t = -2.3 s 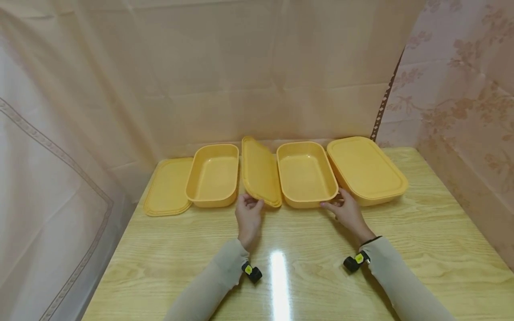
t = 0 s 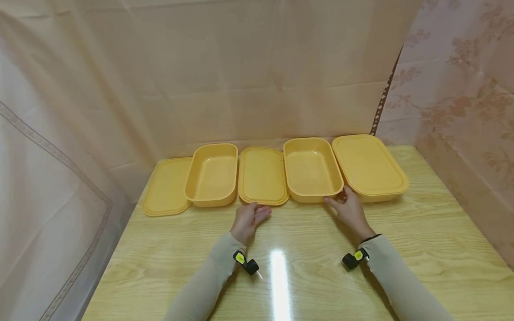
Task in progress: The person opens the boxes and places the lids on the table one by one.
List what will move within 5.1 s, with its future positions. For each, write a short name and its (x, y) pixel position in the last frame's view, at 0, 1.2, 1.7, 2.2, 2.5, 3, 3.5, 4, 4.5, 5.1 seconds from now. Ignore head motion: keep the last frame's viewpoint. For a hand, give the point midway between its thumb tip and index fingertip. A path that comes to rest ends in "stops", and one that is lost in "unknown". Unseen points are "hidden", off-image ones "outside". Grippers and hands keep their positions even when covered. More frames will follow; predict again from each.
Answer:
left hand: (262, 204) (272, 207) (276, 200) (279, 196) (281, 195) (286, 194) (291, 191) (297, 187) (310, 183) (326, 186)
right hand: (330, 195) (334, 194) (335, 197) (334, 198) (335, 199) (337, 198) (343, 194) (352, 189) (366, 182) (379, 177)

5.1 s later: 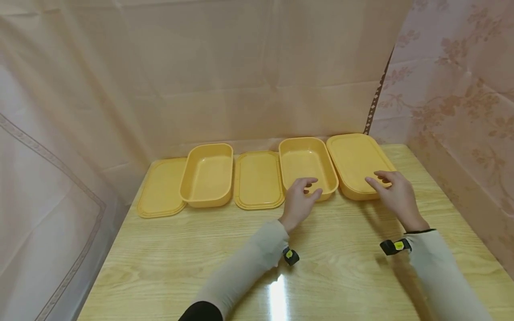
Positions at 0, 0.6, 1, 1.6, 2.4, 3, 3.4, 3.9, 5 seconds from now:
left hand: (321, 184) (333, 189) (340, 194) (345, 200) (348, 199) (349, 193) stops
right hand: (372, 176) (381, 173) (388, 172) (394, 173) (396, 176) (395, 177) (395, 176) (394, 179) (391, 179)

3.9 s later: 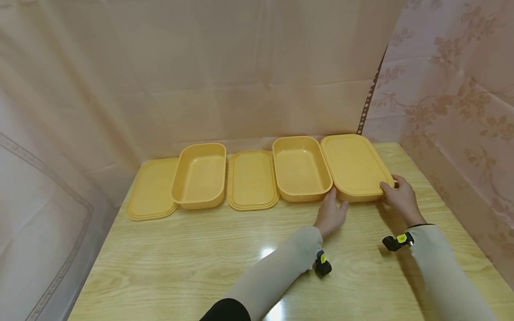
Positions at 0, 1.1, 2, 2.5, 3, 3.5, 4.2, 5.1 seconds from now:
right hand: (387, 178) (385, 179) (362, 191) (359, 197) (358, 196) (358, 196) (361, 194) (367, 190)

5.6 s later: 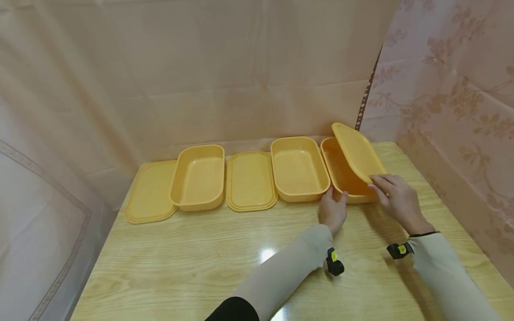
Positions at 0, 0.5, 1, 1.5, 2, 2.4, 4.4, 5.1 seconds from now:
yellow plastic lid: (359, 154) (363, 148) (371, 149) (381, 147) (391, 146) (397, 146) hidden (404, 167)
right hand: (371, 182) (382, 177) (389, 173) (402, 168) (414, 165) (421, 164) unknown

